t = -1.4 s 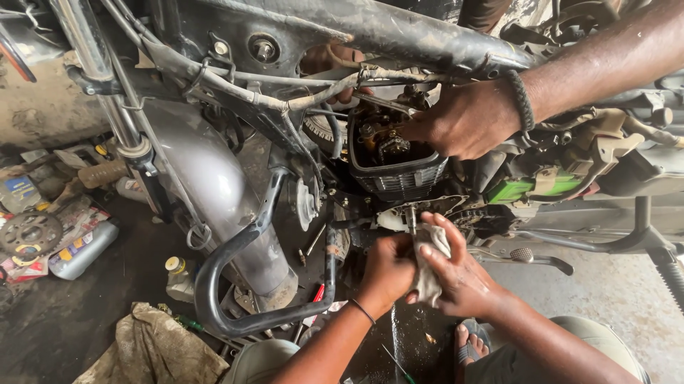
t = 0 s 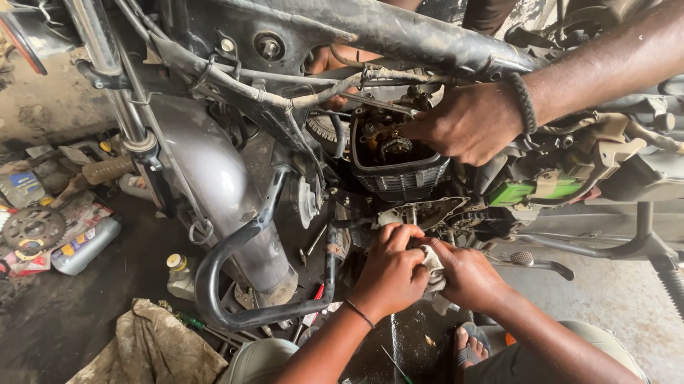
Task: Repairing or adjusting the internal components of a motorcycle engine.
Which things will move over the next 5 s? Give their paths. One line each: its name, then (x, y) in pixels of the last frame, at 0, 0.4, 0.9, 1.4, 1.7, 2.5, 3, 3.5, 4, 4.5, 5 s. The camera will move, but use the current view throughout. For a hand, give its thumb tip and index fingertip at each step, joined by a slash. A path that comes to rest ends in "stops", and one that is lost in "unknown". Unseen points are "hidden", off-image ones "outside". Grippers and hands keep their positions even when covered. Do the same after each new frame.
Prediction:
small dirty white rag: (431, 266) (429, 268) (430, 267) (429, 258) (427, 254) (429, 285) (430, 287) (432, 288) stops
left hand: (420, 269)/(418, 266) (367, 225)/(375, 224) (271, 210)/(265, 220) (277, 215)/(268, 222) (276, 211)/(266, 215) stops
right hand: (440, 281)/(423, 240) (446, 281)/(421, 237) (439, 280)/(420, 237) (442, 269)/(425, 231) (441, 266)/(426, 234) (432, 305)/(419, 268) (433, 307)/(421, 270) (433, 309)/(422, 271) stops

